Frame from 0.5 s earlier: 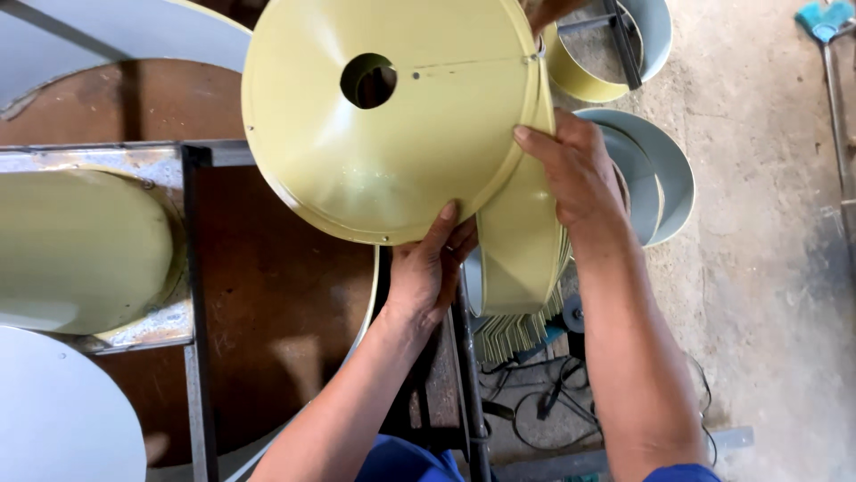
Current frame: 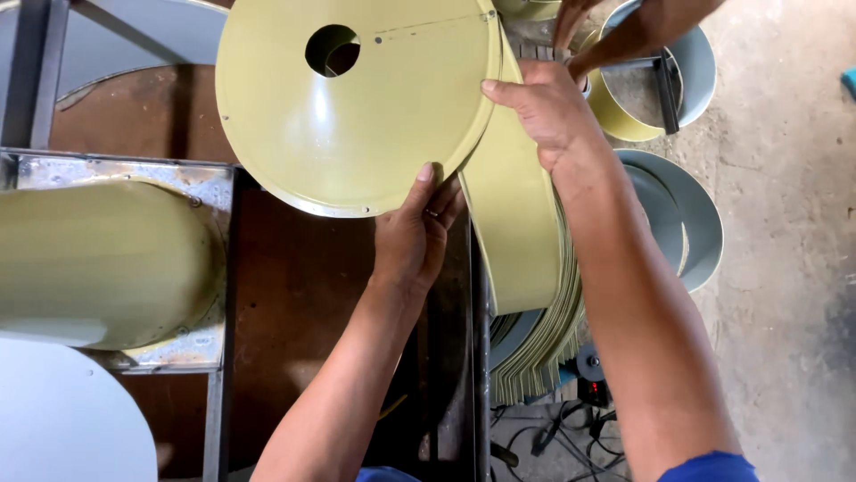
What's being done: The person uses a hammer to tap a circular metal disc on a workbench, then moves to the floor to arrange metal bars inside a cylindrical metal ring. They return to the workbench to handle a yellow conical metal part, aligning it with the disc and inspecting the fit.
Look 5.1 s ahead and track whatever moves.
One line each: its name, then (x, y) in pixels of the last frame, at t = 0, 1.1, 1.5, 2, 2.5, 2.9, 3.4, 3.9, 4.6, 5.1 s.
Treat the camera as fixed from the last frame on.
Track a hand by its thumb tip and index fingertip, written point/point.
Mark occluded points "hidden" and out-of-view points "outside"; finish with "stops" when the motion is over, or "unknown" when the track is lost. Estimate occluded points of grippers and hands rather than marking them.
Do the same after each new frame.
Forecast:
yellow conical metal cover with center hole: (357, 70) (345, 56) (346, 51) (350, 53) (352, 54) (355, 54) (353, 55) stops
right hand: (486, 85)/(477, 79) (457, 166)/(518, 39) (472, 168)/(485, 134) (564, 88)/(537, 23) (557, 96)/(512, 28) (562, 96)/(518, 31) (555, 110)/(510, 66) (546, 136)/(495, 104) (504, 172)/(468, 154) (515, 172)/(512, 133)

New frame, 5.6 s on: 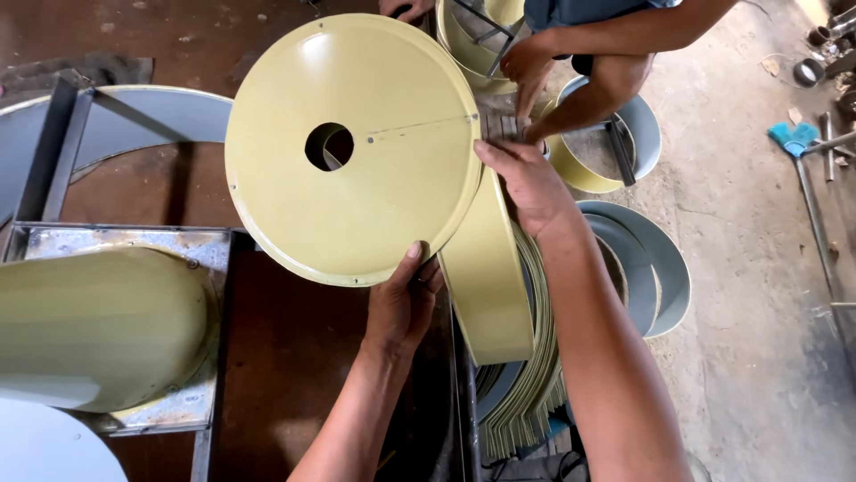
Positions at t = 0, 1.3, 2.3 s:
left hand: (415, 247)/(412, 226) (422, 253)/(422, 237) (424, 252)/(420, 247)
right hand: (481, 145)/(466, 145) (484, 149)/(474, 138) (411, 135)/(398, 149)

